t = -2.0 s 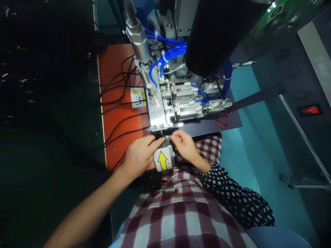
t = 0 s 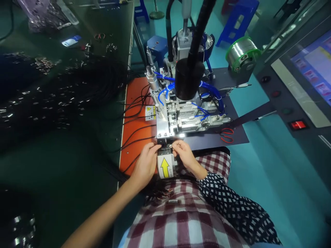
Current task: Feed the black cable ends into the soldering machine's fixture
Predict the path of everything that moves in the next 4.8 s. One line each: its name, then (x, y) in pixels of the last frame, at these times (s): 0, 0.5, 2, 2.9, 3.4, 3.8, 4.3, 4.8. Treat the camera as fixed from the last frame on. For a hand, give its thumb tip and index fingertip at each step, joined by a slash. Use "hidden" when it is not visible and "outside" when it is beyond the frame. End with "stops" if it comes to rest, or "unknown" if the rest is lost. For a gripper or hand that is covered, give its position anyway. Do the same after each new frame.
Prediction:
black cable with stripped end: (161, 146) (140, 140) stops
black cable with stripped end: hidden hidden hidden (108, 177) (166, 161) (169, 157) (166, 156) (166, 155)
left hand: (155, 155)/(162, 147) (142, 159)/(154, 149) (107, 175)/(119, 172) (95, 158)/(97, 161) (162, 165)/(166, 164) (167, 160)/(168, 162) (165, 160)/(165, 163) (166, 159)/(166, 159)
right hand: (172, 143)/(174, 147) (173, 143)/(174, 147) (185, 150)/(188, 157) (135, 202)/(134, 168) (168, 162)/(170, 158) (175, 158)/(177, 155) (169, 158)/(172, 156) (168, 156)/(170, 158)

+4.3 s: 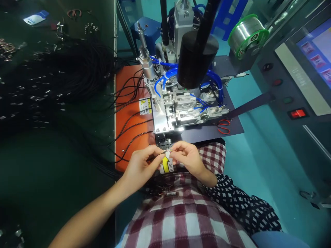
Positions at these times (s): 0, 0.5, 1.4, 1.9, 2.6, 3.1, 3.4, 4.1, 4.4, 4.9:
left hand: (165, 156)/(165, 159) (167, 155)/(166, 155) (167, 151)/(167, 152) (168, 152)/(165, 153) (169, 155)/(168, 156) (168, 157)/(166, 158) (167, 156)/(164, 156) (168, 155)/(167, 155) (167, 156)/(166, 155) (169, 157)/(167, 158)

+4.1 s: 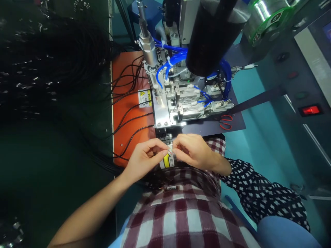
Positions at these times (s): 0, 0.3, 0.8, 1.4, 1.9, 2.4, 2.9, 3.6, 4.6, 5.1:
black cable with stripped end: (169, 150) (168, 150) (170, 152) (165, 146) (163, 148) (164, 145) (164, 146) (164, 147) (167, 146) (168, 147)
left hand: (170, 151)/(169, 150) (169, 152)/(168, 151) (171, 153)/(169, 154) (165, 145)/(163, 147) (165, 146)/(161, 147) (165, 144)/(161, 146) (165, 144)/(163, 147) (165, 145)/(162, 147) (169, 148)/(170, 144) (167, 149)/(168, 151)
right hand: (173, 150)/(176, 152) (172, 150)/(175, 154) (172, 149)/(174, 150) (166, 147)/(169, 149) (164, 150)/(165, 154) (165, 146)/(166, 146) (167, 147)/(168, 150) (167, 147)/(168, 149) (168, 145)/(171, 150) (172, 149)/(173, 153)

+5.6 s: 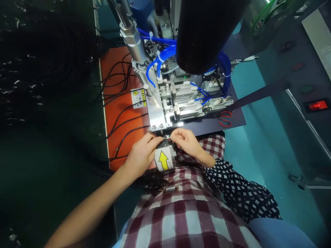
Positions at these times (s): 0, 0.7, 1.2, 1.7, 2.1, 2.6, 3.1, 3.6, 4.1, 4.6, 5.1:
right hand: (171, 136)/(172, 139) (170, 136)/(172, 139) (170, 136)/(172, 139) (171, 136)/(171, 139) (172, 136)/(171, 139) (171, 136)/(171, 139) (172, 135)/(171, 136) (172, 135)/(171, 138) (170, 135)/(169, 133) (170, 135)/(170, 138) unknown

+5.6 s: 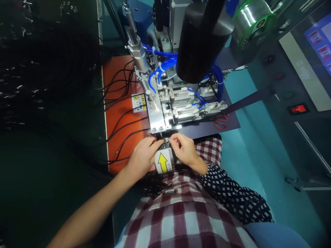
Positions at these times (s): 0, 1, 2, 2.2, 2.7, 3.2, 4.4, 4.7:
black cable with stripped end: (164, 141) (164, 140) (164, 141) (165, 140) (165, 140) (132, 131) stops
left hand: (156, 146)/(163, 141) (156, 148)/(163, 141) (158, 148)/(164, 141) (157, 148)/(164, 141) (158, 148)/(165, 141) (141, 160)/(145, 145) (111, 180)/(120, 183) (104, 171)/(115, 165)
right hand: (172, 139)/(170, 141) (171, 136)/(171, 140) (169, 136)/(170, 140) (171, 134)/(171, 140) (169, 136)/(170, 141) (169, 136)/(171, 140) (187, 138)/(186, 143) (183, 142)/(181, 146)

